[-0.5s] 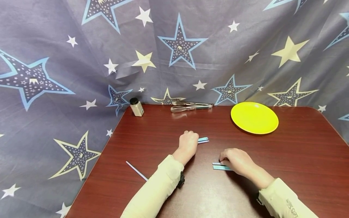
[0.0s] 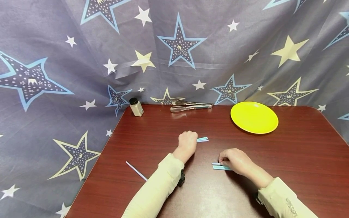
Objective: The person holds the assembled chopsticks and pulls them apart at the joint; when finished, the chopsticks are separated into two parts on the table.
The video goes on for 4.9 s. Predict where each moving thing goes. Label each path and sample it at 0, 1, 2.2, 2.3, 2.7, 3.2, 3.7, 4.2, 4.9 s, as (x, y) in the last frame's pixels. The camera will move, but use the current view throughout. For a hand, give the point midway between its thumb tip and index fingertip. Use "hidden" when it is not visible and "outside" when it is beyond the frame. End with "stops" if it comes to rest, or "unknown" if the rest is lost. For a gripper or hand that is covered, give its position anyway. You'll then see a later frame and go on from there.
lavender chopstick handle half: hidden hidden (147, 182) (147, 182) (147, 182) (147, 182) (147, 182) (148, 182) (154, 177)
left hand: (190, 140) (185, 142) (148, 157) (146, 158) (133, 160) (125, 163) (125, 164) (127, 167) (129, 168)
right hand: (218, 163) (220, 164) (206, 160) (204, 161) (196, 161) (186, 167) (177, 176) (168, 182) (158, 185)

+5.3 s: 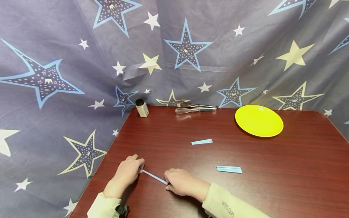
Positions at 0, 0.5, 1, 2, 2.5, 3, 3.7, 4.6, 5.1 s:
lavender chopstick tip half: (145, 172) (149, 176) (161, 169) (194, 164) (203, 164) (205, 163) (200, 149) (206, 142) (207, 142)
lavender chopstick handle half: (161, 180) (166, 181) (179, 174) (201, 163) (207, 164) (211, 162) (227, 155) (224, 161) (225, 163)
left hand: (138, 169) (141, 173) (154, 167) (191, 163) (200, 164) (202, 163) (195, 150) (198, 143) (200, 142)
right hand: (164, 185) (170, 182) (184, 174) (201, 164) (206, 164) (209, 162) (226, 154) (222, 160) (224, 162)

